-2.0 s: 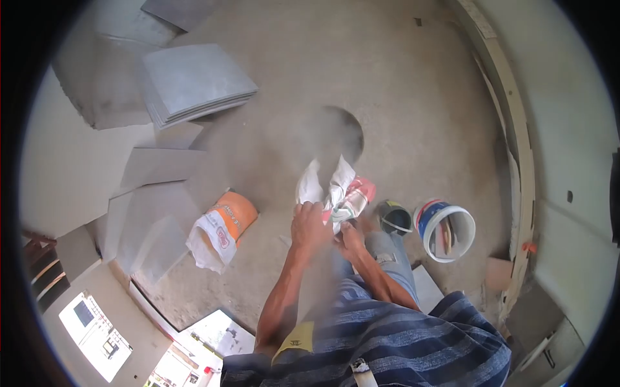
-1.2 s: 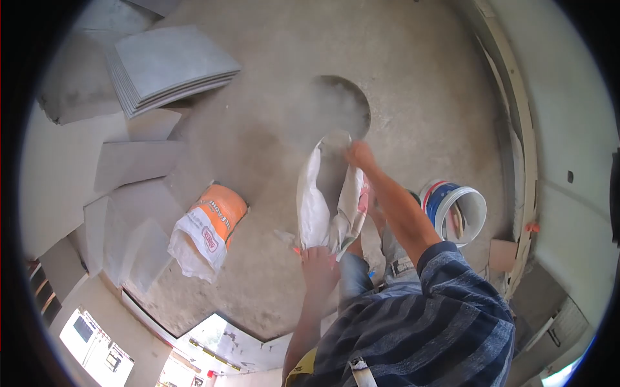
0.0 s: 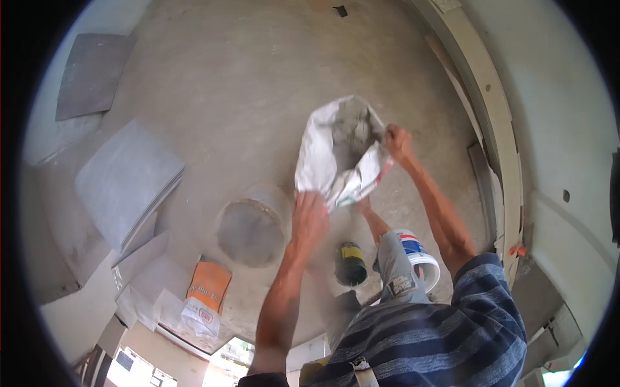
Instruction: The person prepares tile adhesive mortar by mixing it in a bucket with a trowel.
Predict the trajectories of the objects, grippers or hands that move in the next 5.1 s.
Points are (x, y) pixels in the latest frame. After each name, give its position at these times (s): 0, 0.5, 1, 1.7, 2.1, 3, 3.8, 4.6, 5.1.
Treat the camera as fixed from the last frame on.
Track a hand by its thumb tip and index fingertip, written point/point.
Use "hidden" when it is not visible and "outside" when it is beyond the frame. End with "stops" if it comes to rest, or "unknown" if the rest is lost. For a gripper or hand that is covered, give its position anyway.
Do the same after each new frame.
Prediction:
white and red cement sack: (342, 155) (359, 82) (344, 97) stops
orange and white tile adhesive sack: (206, 295) (206, 295) (206, 295) (206, 295) (206, 295) (206, 295) (215, 299) (218, 289) (223, 282)
left hand: (326, 212)/(324, 205) (325, 112)/(326, 110) (330, 183)/(326, 178) (271, 346)/(273, 342) (294, 381)/(296, 378) (212, 361)/(208, 357) (181, 317)/(184, 315) (182, 308)/(179, 304) (182, 296)/(186, 296)
right hand: (387, 135)/(388, 135) (406, 85)/(408, 86) (399, 127)/(402, 122) (366, 309)/(371, 300) (253, 351)/(257, 346) (210, 344)/(213, 337) (183, 312)/(186, 310) (201, 310)/(207, 305) (223, 300)/(222, 297)

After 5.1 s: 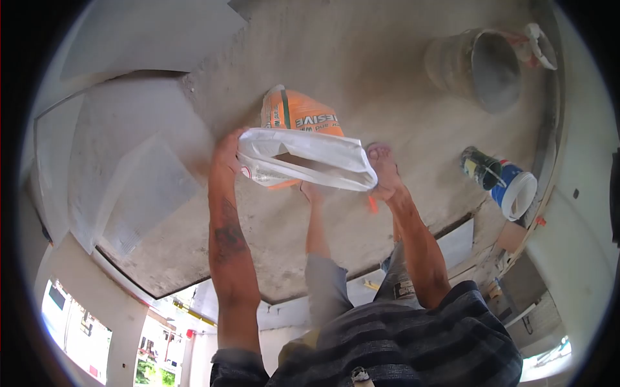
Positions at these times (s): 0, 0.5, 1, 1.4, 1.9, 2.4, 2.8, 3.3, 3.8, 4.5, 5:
orange and white tile adhesive sack: (305, 145) (293, 146) (307, 144) (306, 151) (309, 151) (297, 148) (310, 140) (310, 132) (295, 148) (405, 128) (438, 120)
left hand: (249, 126)/(257, 130) (280, 169)/(257, 191) (271, 193)/(277, 184) (264, 211)/(269, 202) (260, 186)/(268, 171) (281, 171)/(252, 176) (264, 154)/(276, 155) (293, 153)/(269, 132) (284, 147)/(277, 141) (401, 119)/(399, 107) (446, 101)/(443, 79)
right hand: (369, 156)/(359, 152) (352, 162)/(357, 132) (307, 106)/(307, 104) (328, 103)/(331, 80) (351, 169)/(341, 159) (320, 146)/(329, 130) (324, 108)/(323, 110) (323, 153)/(330, 158) (328, 178)/(325, 175) (451, 157)/(443, 153) (477, 143)/(477, 144)

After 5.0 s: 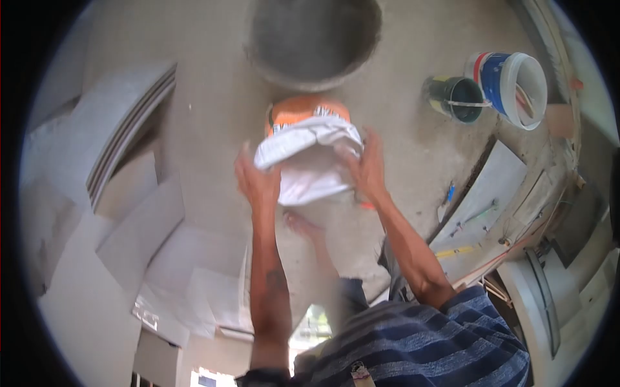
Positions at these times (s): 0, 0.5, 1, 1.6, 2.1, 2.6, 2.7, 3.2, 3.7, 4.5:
orange and white tile adhesive sack: (308, 152) (315, 147) (315, 147) (315, 147) (304, 144) (302, 138) (303, 139) (306, 140) (306, 147) (309, 145)
trowel with orange handle: (365, 205) (365, 205) (354, 202) (322, 253) (313, 172) (316, 161) (317, 159) (320, 146) (319, 160) (359, 157)
left hand: (270, 163)/(249, 151) (317, 219)/(315, 220) (360, 201)/(359, 204) (330, 261)/(333, 256) (318, 165)/(318, 168) (336, 139)/(328, 140) (335, 136)/(330, 138) (324, 132)/(332, 137) (319, 163)/(336, 161) (365, 163)/(381, 173)
right hand: (351, 147)/(365, 135) (389, 203)/(393, 188) (351, 259)/(349, 248) (355, 200)/(347, 190) (339, 126)/(307, 123) (339, 129)/(302, 121) (338, 130)/(302, 122) (337, 135)/(304, 124) (336, 136)/(296, 123) (481, 184)/(480, 147)

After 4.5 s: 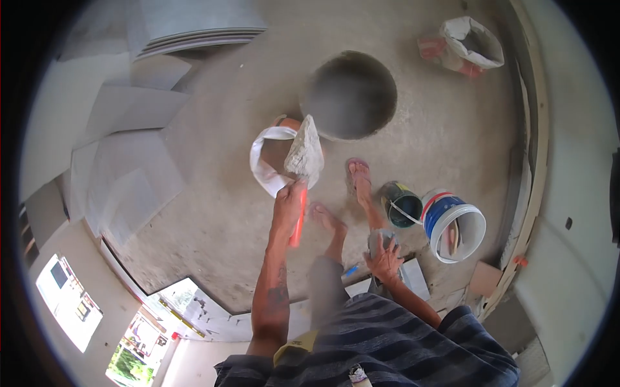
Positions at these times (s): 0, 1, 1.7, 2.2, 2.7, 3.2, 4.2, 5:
trowel with orange handle: (302, 176) (342, 118) (274, 172) (286, 169) (295, 161) (296, 163) (293, 182) (359, 117)
left hand: (303, 181)/(306, 193) (349, 120)/(346, 129) (285, 178)/(282, 177) (291, 172)/(287, 170) (295, 157)/(296, 163) (293, 166)/(295, 169) (299, 191)/(302, 192) (362, 119)/(366, 127)
right hand: (366, 257)/(382, 235) (387, 231)/(398, 220) (366, 234)/(381, 221) (368, 237)/(381, 223) (365, 234)/(380, 221) (362, 238)/(377, 226) (367, 239)/(382, 227) (380, 234)/(393, 222)

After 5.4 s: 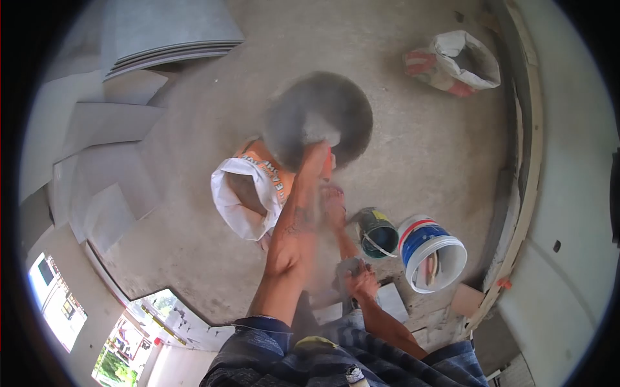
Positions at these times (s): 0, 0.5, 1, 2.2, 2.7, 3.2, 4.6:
trowel with orange handle: (325, 143) (277, 195) (235, 199) hidden hidden hidden (233, 235)
left hand: (328, 142)/(329, 148) (274, 200)/(283, 208) (242, 208)/(241, 207) (268, 202)/(271, 207) (270, 203)/(274, 201) (264, 205)/(266, 197) (233, 248)/(243, 252)
right hand: (346, 274)/(362, 261) (337, 275)/(353, 262) (325, 275)/(342, 261) (330, 262)/(345, 246) (322, 261)/(337, 247) (331, 256)/(343, 243) (331, 274)/(347, 263)

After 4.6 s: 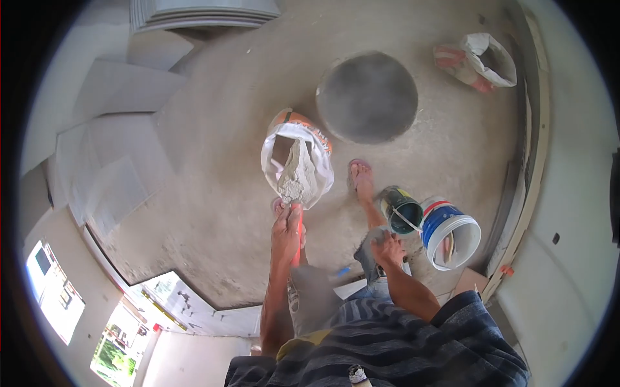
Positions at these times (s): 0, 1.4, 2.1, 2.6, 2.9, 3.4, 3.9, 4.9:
trowel with orange handle: (296, 196) (301, 208) (291, 165) (295, 161) (298, 159) (302, 156) (295, 176) (362, 134)
left hand: (298, 210)/(305, 216) (304, 218)/(309, 224) (310, 176)/(302, 169) (309, 158)/(307, 162) (305, 151)/(306, 158) (301, 157)/(305, 161) (298, 180)/(294, 179) (363, 136)/(359, 152)
right hand: (373, 243)/(386, 233) (378, 245)/(389, 236) (379, 243)/(390, 233) (383, 237)/(393, 227) (382, 236)/(393, 225) (373, 235)/(385, 223) (375, 243)/(387, 233) (386, 238)/(399, 228)

